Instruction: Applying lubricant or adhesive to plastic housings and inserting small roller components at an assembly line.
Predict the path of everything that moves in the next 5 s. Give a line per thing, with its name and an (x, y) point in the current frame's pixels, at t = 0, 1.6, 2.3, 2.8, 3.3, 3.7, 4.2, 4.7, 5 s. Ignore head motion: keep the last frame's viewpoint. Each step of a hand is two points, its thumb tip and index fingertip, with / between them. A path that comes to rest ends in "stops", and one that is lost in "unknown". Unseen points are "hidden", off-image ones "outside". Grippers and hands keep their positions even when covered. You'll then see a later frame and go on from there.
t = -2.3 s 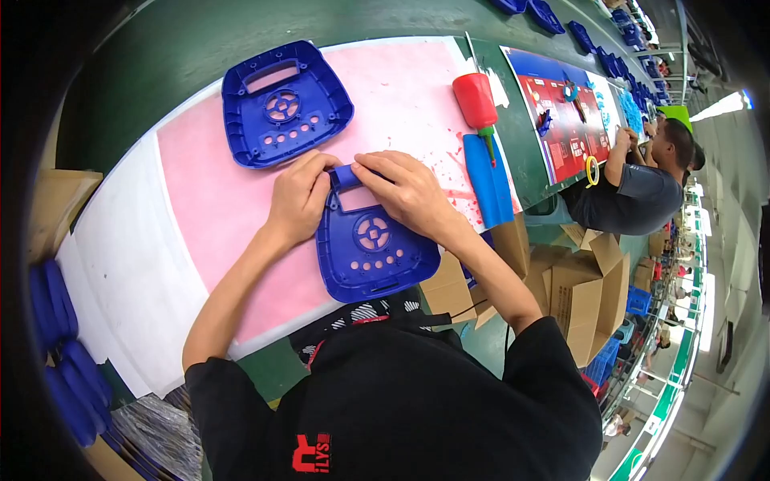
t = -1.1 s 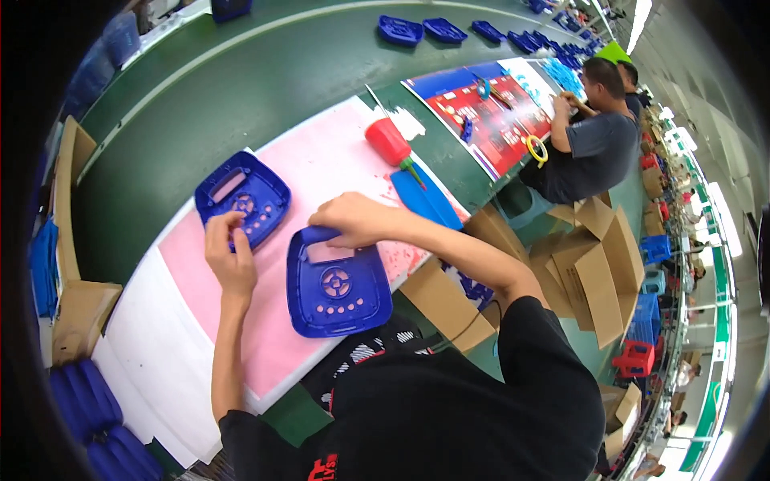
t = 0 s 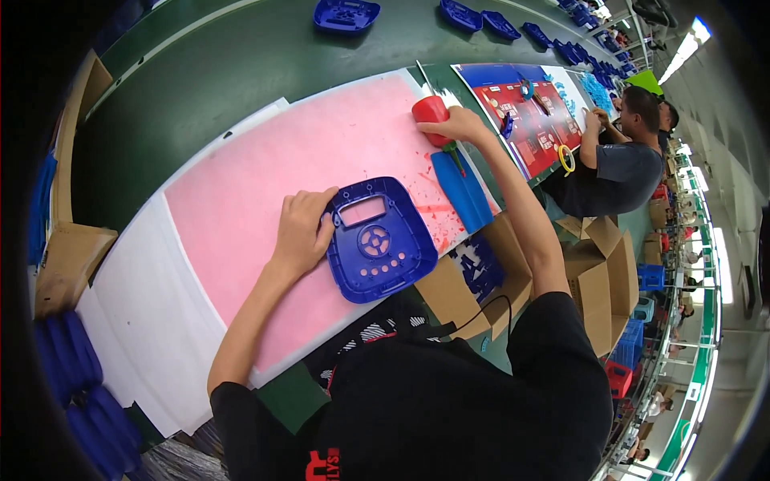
red squeeze bottle with green nozzle: (433, 121) (435, 175) (449, 180) (466, 134) (439, 115) stops
small curved blue plastic insert: hidden hidden hidden hidden hidden (519, 103) (348, 186) (340, 202) (342, 205)
right hand: (421, 130)/(448, 129) (424, 169)/(437, 154) (431, 171)/(449, 157) (466, 117)/(456, 121) (506, 111)/(496, 99) (509, 112)/(507, 112) (367, 193)/(349, 170) (367, 201)/(343, 184) (368, 203)/(342, 187)

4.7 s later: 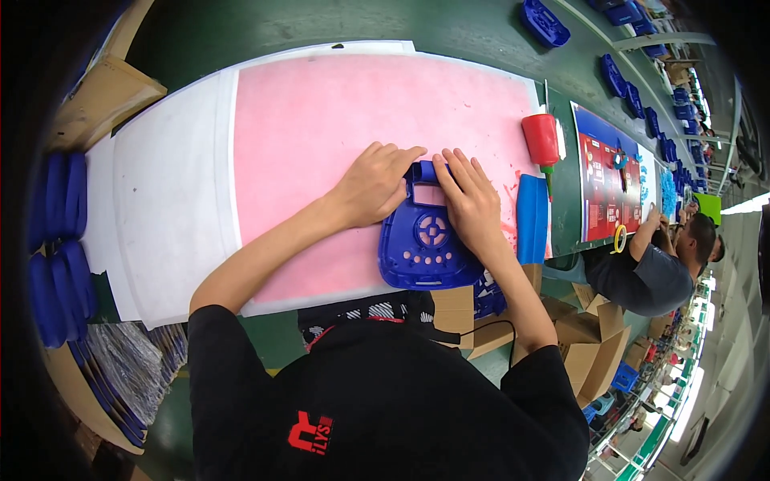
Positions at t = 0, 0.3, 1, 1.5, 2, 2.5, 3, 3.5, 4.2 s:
blue plastic housing: (431, 228) (435, 231) (457, 228) (489, 7) stops
blue plastic housing: hidden hidden hidden hidden (70, 252) (423, 222) stops
blue plastic housing: hidden hidden hidden (51, 316) (55, 259) (413, 142) (321, 69) (291, 113) (311, 103)
left hand: (402, 184)/(421, 148) (404, 187)/(425, 161) (426, 179)/(436, 148) unknown
right hand: (449, 185)/(437, 157) (449, 188)/(435, 160) (450, 189)/(450, 149) (529, 53)/(522, 64) (487, 237)/(474, 224) (456, 327)/(453, 321) (447, 287)/(436, 282) (420, 302)/(416, 297) (465, 344)/(461, 340)

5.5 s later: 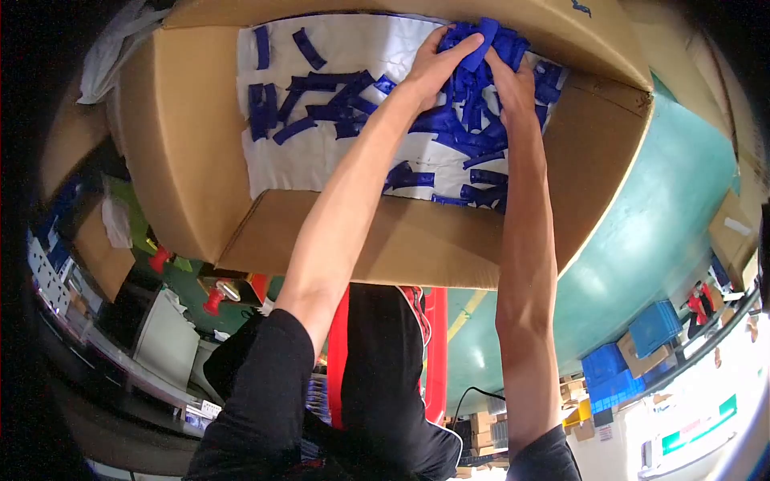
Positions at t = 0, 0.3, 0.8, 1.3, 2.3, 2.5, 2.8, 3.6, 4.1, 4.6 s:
bunch of small blue plastic inserts: (481, 54) (476, 85) hidden hidden hidden hidden hidden hidden hidden hidden
bunch of small blue plastic inserts: (361, 106) (361, 106) (361, 106) (361, 106) (361, 106) (420, 139) (419, 124) outside hidden hidden
left hand: (484, 41)/(463, 34) (482, 79)/(470, 59) unknown
right hand: (486, 48)/(501, 45) (488, 82)/(492, 68) unknown

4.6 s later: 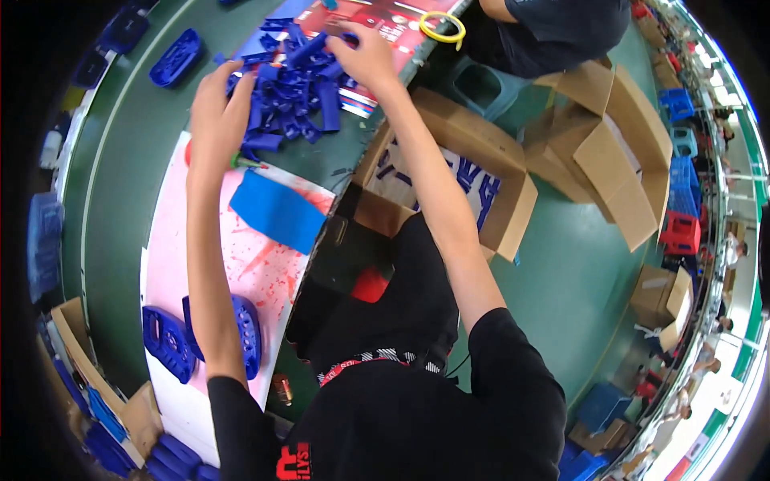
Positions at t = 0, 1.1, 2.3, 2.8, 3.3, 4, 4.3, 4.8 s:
bunch of small blue plastic inserts: (295, 66) hidden (288, 49) stops
bunch of small blue plastic inserts: hidden hidden hidden (452, 219) (433, 208) (422, 200) (447, 194) (414, 36)
white liner sheet: (448, 180) (443, 184) (463, 195) (383, 78) (383, 78) (383, 78) (383, 78) hidden
left hand: (261, 70)/(253, 61) (345, 298)/(349, 304) (461, 223)/(462, 197) (338, 149)/(336, 149) (394, 169)/(380, 152) (432, 170)/(421, 172) (462, 167)/(451, 170) outside/(399, 8)
right hand: (342, 41)/(351, 29) (446, 208)/(453, 197) (468, 184)/(464, 186) (477, 228)/(489, 231) (464, 203)/(483, 220) (434, 178)/(433, 180) (455, 183)/(453, 180) (423, 20)/(412, 13)

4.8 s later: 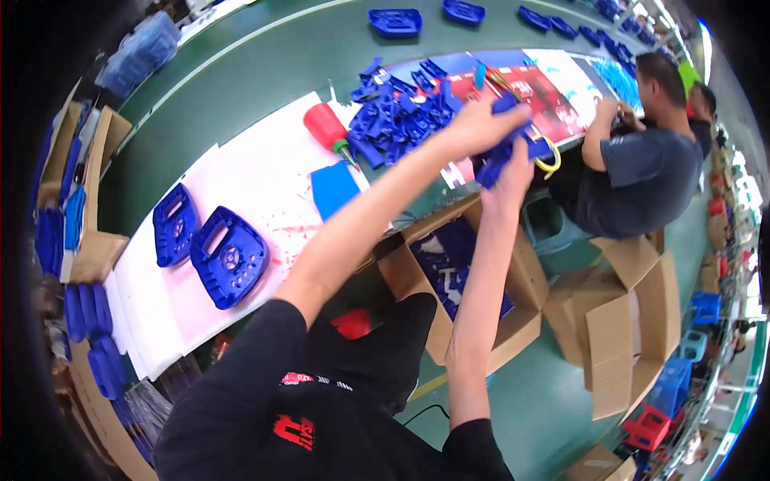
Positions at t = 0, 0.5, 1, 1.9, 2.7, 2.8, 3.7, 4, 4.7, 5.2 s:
blue plastic housing: (229, 256) (229, 256) (229, 256) (236, 274) (234, 281) (234, 280) (229, 282) (230, 283) (226, 286) (224, 286)
red squeeze bottle with green nozzle: (326, 127) (326, 127) (326, 127) (336, 124) (244, 197) (243, 205) (223, 233) (216, 242) (245, 204) (290, 158)
bunch of small blue plastic inserts: (508, 142) (419, 77) (370, 114) stops
left hand: (528, 114)/(509, 113) (395, 67)/(389, 68) (172, 255)/(176, 253) (212, 249)/(214, 242) (215, 263)/(208, 263) (215, 263)/(208, 262) (214, 266)/(207, 263) (215, 266)/(209, 263) (210, 266)/(203, 265) (209, 264)/(203, 266)
right hand: (521, 133)/(516, 123) (425, 82)/(448, 70) (322, 271)/(321, 267) (321, 132)/(349, 107) (257, 163)/(271, 148) (257, 178)/(270, 162) (245, 214)/(265, 194) (244, 223)/(268, 198) (287, 166)/(293, 170) (306, 148)/(348, 135)

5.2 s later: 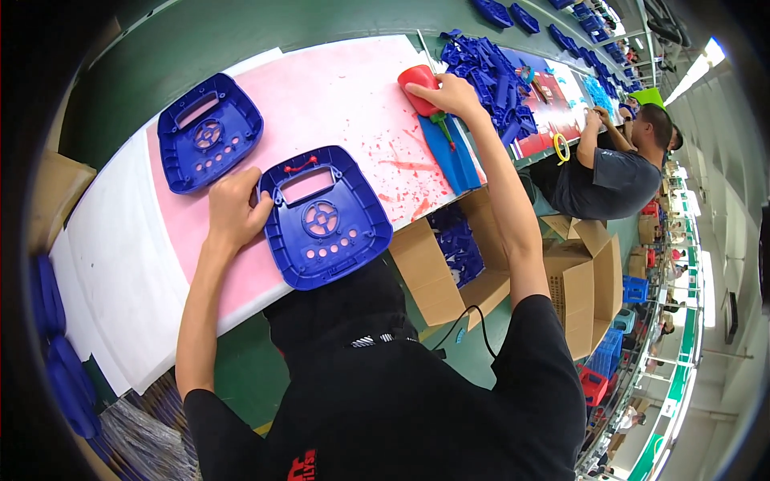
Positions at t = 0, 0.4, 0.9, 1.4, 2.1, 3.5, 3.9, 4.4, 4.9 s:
blue plastic housing: (324, 218) (324, 218) (324, 218) (328, 214) (319, 227) (315, 16) stops
blue plastic housing: (209, 132) (209, 132) (209, 132) (209, 132) (209, 132) (209, 132) (314, 190) (308, 196) (306, 197)
red squeeze bottle with green nozzle: (422, 91) (413, 94) (413, 94) (413, 94) (413, 94) (473, 70) (527, 34) (362, 109) (362, 112)
small curved blue plastic insert: hidden hidden (472, 106) (318, 144) (278, 177) hidden hidden hidden hidden
left hand: (263, 193)/(251, 195) (265, 194)/(252, 195) (268, 194)/(252, 195) (273, 194)/(260, 191) (264, 195)/(254, 193) (229, 157)/(217, 124) (251, 169)/(255, 150) (262, 169)/(262, 144) (261, 168)/(262, 149)
right hand: (409, 87)/(434, 90) (449, 100)/(467, 99) (469, 90)/(466, 93) (339, 149)/(327, 127) (301, 179)/(280, 150) (453, 65)/(469, 59) (542, 24)/(514, 15) (372, 96)/(369, 81) (366, 102)/(372, 87)

